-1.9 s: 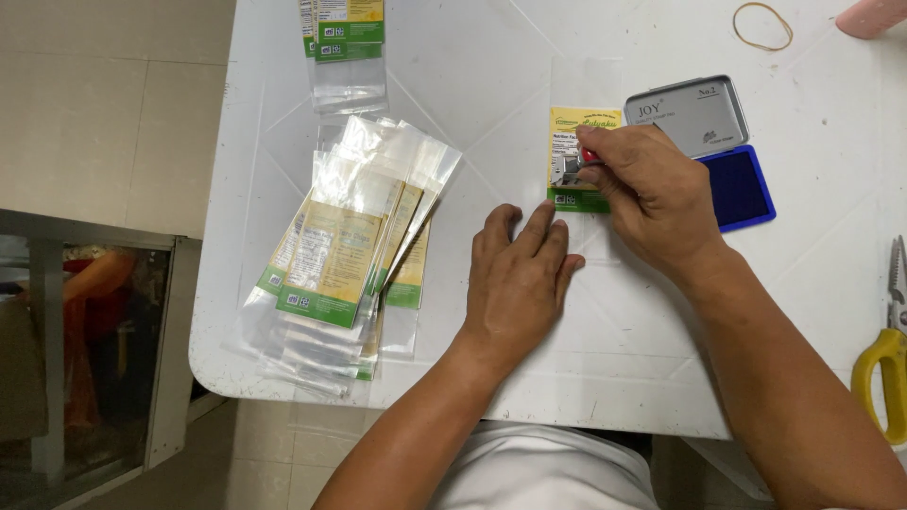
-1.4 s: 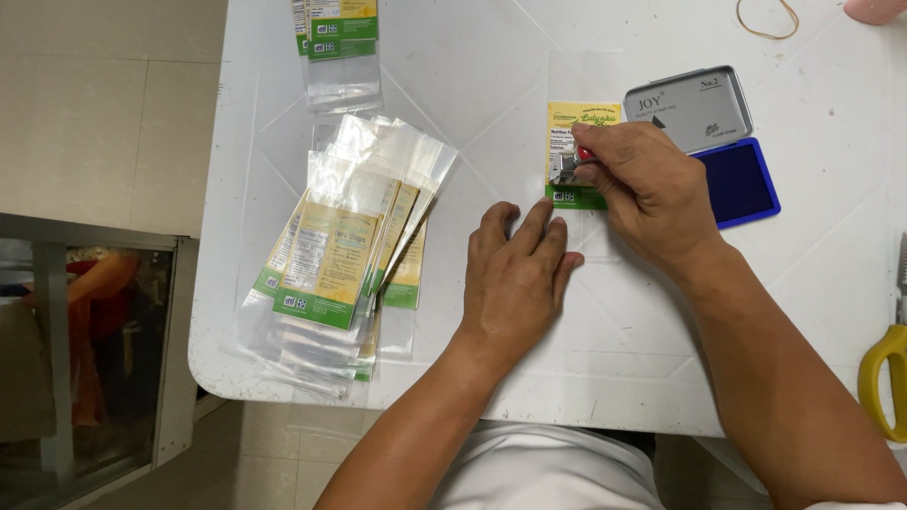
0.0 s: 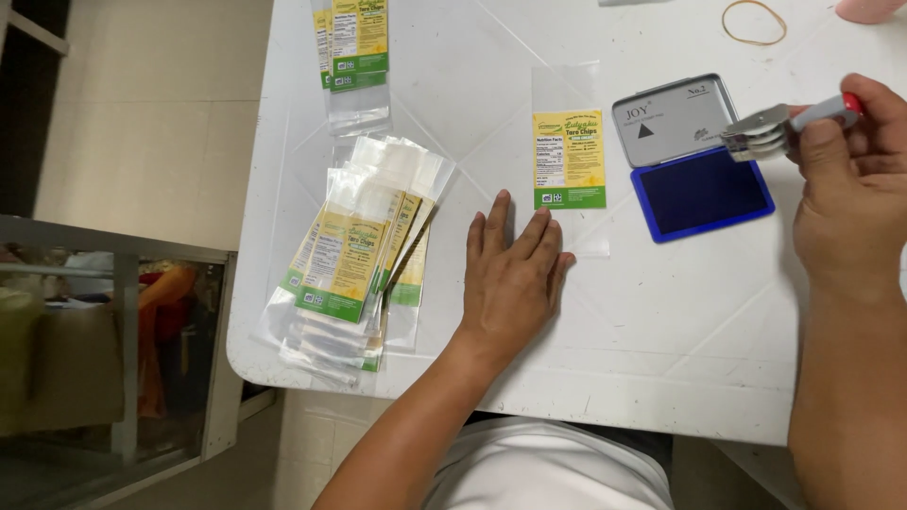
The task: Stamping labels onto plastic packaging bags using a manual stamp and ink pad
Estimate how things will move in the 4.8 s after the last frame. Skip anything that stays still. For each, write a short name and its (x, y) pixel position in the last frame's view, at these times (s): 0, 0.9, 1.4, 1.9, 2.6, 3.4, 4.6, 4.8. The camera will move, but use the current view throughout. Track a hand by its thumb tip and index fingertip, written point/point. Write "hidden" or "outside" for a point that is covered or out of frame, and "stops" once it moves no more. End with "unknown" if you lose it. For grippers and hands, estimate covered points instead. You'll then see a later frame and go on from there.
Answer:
red-topped date stamp: (787, 126) (769, 137) (772, 141) (724, 162) (739, 160) (733, 177) (547, 169) (542, 167)
clear bag with yellow-green label: (568, 159) (470, 12) (448, 32) stops
clear bag with yellow-green label: (342, 264) (342, 264) (342, 264) (334, 271) (312, 258) (550, 178) (555, 164) (555, 164)
left hand: (571, 253)/(555, 226) (476, 91)/(440, 65) (438, 103)/(394, 60) (327, 268)/(284, 233) (286, 252)/(275, 239) (543, 204)/(529, 168) (596, 304)/(564, 238) (595, 303)/(562, 238)
right hand: (820, 116)/(853, 82) (786, 134)/(814, 95) (788, 141)/(815, 100) (744, 163)/(747, 129) (755, 157)/(764, 127) (753, 174)/(752, 145) (562, 169)/(549, 144) (560, 167)/(544, 145)

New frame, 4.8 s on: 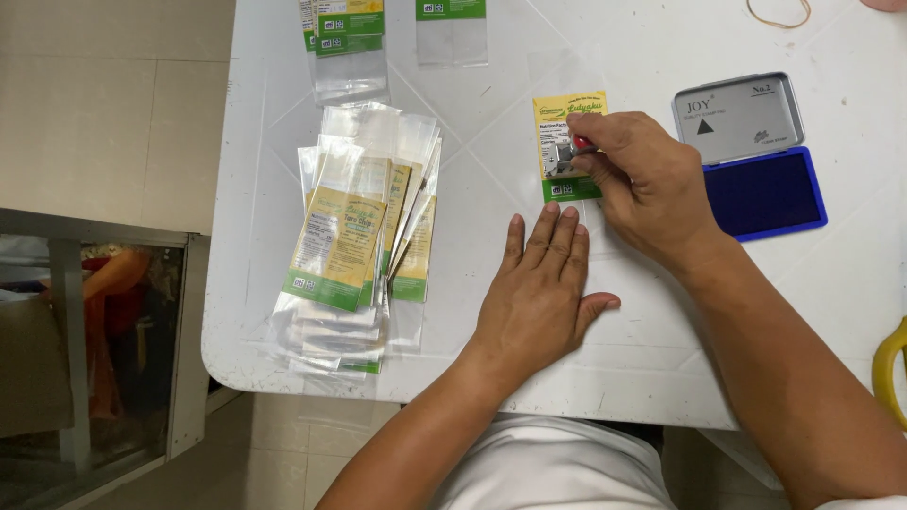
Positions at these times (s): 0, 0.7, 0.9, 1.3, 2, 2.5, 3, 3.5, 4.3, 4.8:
red-topped date stamp: (570, 150) (564, 155) (565, 159) (602, 139) (789, 146) (842, 139) (765, 189) (783, 177) (609, 172) (557, 175)
clear bag with yellow-green label: (572, 146) (572, 146) (572, 146) (572, 146) outside outside stops
clear bag with yellow-green label: (336, 249) (336, 249) (336, 249) (336, 249) (336, 249) (336, 249) (334, 248) (456, 189) (566, 163) (566, 163)
left hand: (620, 298)/(583, 228) (621, 298)/(585, 227) (620, 295)/(585, 227) (616, 292)/(587, 231) (552, 85)/(549, 45) (377, 166)/(315, 112) (340, 265)/(273, 224) (432, 211)/(427, 184) (581, 270)/(563, 246) (578, 266)/(560, 237)
right hand: (589, 151)/(576, 125) (584, 153)/(569, 129) (582, 154)/(570, 132) (624, 137)/(630, 97) (800, 153)/(839, 112) (856, 142)/(902, 101) (785, 197)/(796, 158) (800, 183)/(818, 151) (626, 173)/(626, 141) (569, 173)/(553, 148)

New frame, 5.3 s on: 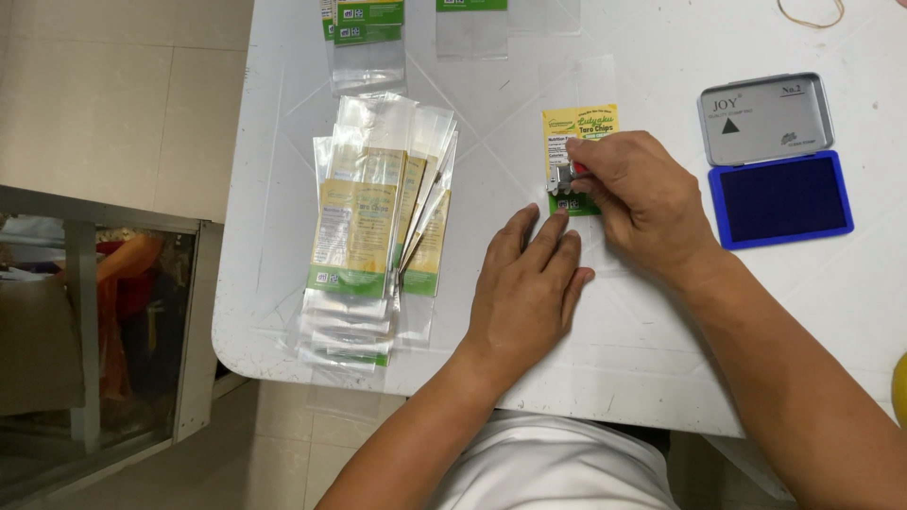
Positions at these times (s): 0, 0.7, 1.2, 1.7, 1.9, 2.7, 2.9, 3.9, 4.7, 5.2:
red-topped date stamp: (568, 174) (682, 122) (646, 203) (702, 178) (735, 165) (723, 163) (747, 151) (804, 188) (804, 170) (605, 176)
clear bag with yellow-green label: (582, 159) (582, 159) (595, 162) (599, 139) (579, 4) outside stops
clear bag with yellow-green label: (353, 238) (353, 238) (353, 238) (353, 238) (353, 238) (353, 238) (353, 238) (348, 266) (588, 184) (591, 172)
left hand: (592, 266)/(575, 234) (591, 271)/(577, 239) (642, 296)/(580, 204) (524, 236)/(552, 177) (484, 61)/outside outside (411, 72)/(400, 32) (346, 352)/(341, 325) (597, 281)/(619, 245) (599, 271)/(609, 245)
right hand: (576, 174)/(564, 152) (695, 128)/(719, 82) (673, 188)/(665, 154) (736, 167)/(739, 125) (778, 154)/(777, 116) (764, 154)/(764, 112) (790, 143)/(804, 102) (831, 190)/(838, 164) (822, 174)/(848, 134) (617, 180)/(611, 150)

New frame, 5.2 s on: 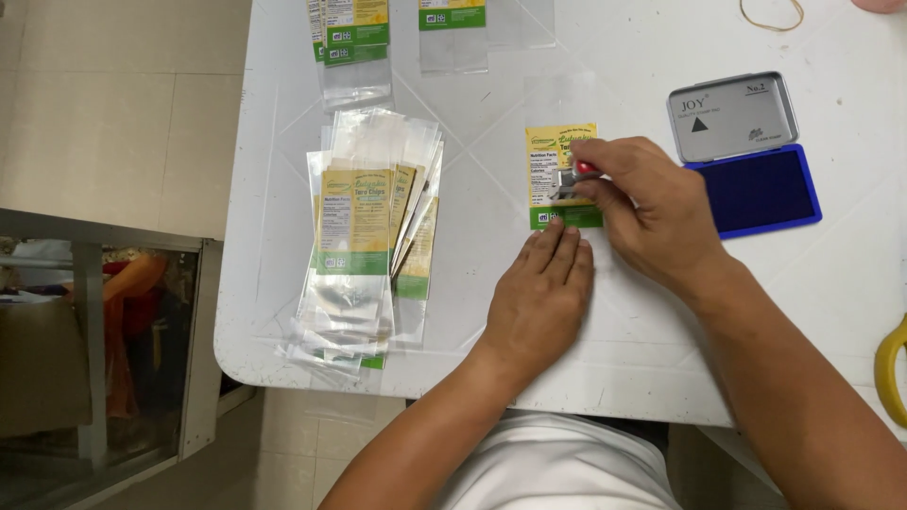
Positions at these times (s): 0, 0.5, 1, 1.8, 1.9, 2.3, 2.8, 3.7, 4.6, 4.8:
red-topped date stamp: (572, 177) (548, 186) (548, 186) (822, 104) (828, 97) (811, 96) (839, 127) (799, 169) (604, 167) (575, 180)
clear bag with yellow-green label: (564, 176) (564, 176) (564, 176) outside outside outside outside stops
clear bag with yellow-green label: (354, 222) (354, 222) (354, 222) (354, 222) (354, 222) (354, 222) (354, 222) (376, 227) (578, 166) (578, 166)
left hand: (577, 269)/(586, 244) (576, 268)/(585, 241) (578, 268)/(586, 242) (474, 22)/outside outside (556, 2)/outside (416, 336)/(395, 257) (328, 302)/(328, 276) (568, 271)/(580, 249) (571, 272)/(581, 248)
right hand: (585, 180)/(576, 153) (558, 184)/(545, 161) (552, 188)/(545, 164) (853, 95)/(903, 59) (855, 96)/(904, 57) (831, 101)/(877, 56) (857, 128)/(877, 80) (805, 176)/(823, 139) (613, 172)/(613, 137) (581, 182)/(572, 156)

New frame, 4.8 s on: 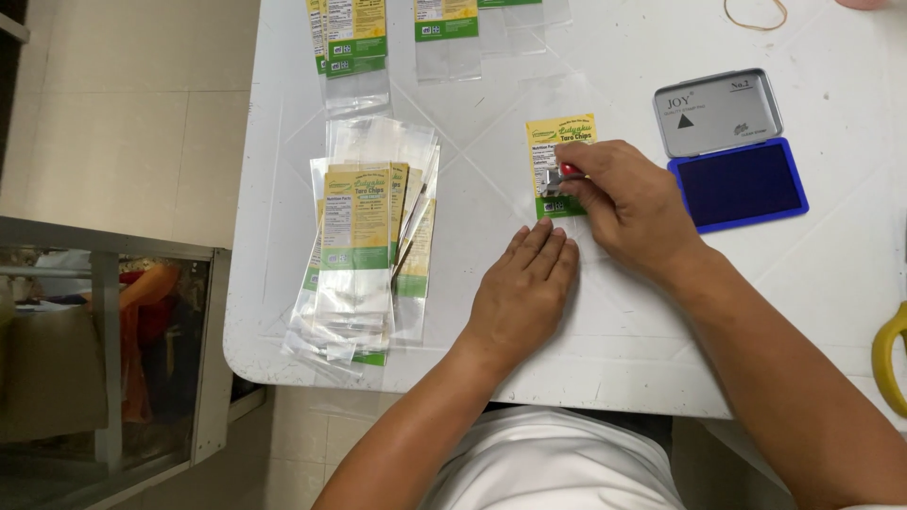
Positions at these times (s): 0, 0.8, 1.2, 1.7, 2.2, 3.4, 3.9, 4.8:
red-topped date stamp: (560, 177) (552, 176) (550, 176) (557, 176) (794, 89) (763, 104) (768, 99) (756, 165)
clear bag with yellow-green label: (564, 166) (564, 166) (564, 166) (564, 166) (565, 137) outside stops
clear bag with yellow-green label: (354, 220) (354, 220) (354, 220) (354, 220) (354, 220) (354, 220) (354, 220) (372, 276)
left hand: (563, 267)/(572, 243) (561, 266)/(571, 242) (560, 265)/(571, 240) (560, 266)/(572, 243) (522, 205)/(544, 181) (342, 72)/(361, 19) (380, 393)/(369, 293) (331, 364)/(350, 360)
right hand: (566, 179)/(556, 154) (562, 175)/(547, 153) (557, 176)/(543, 156) (563, 181)/(556, 154) (819, 86)/(860, 50) (792, 100)/(829, 63) (815, 97)/(838, 62) (777, 163)/(790, 129)

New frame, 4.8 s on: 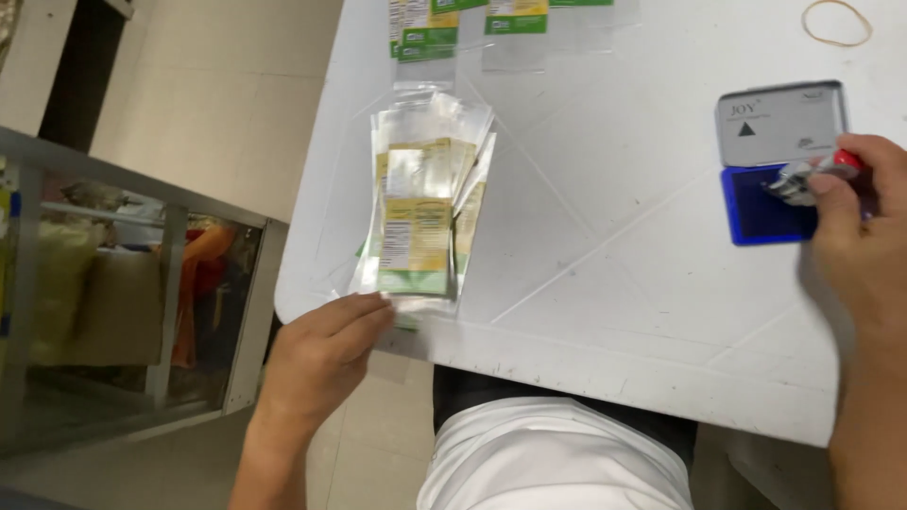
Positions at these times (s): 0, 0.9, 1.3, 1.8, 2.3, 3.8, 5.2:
red-topped date stamp: (811, 176) (677, 161) (602, 166) (594, 171) (605, 175) (743, 123) (819, 127)
clear bag with yellow-green label: (417, 241) (604, 167) (609, 161) (609, 161) (609, 161) outside hidden
clear bag with yellow-green label: hidden (412, 188) (412, 188) (412, 188) (412, 188) hidden (555, 103)
left hand: (369, 316)/(388, 313) (583, 259)/(601, 250) (598, 255)/(608, 247) (597, 251)/(609, 245) (598, 256)/(611, 247) outside (525, 220)/(560, 205)
right hand: (834, 175)/(851, 141) (694, 165)/(700, 126) (612, 169)/(602, 143) (604, 170)/(592, 148) (615, 177)/(612, 150) (766, 127)/(795, 90) (831, 128)/(880, 92)

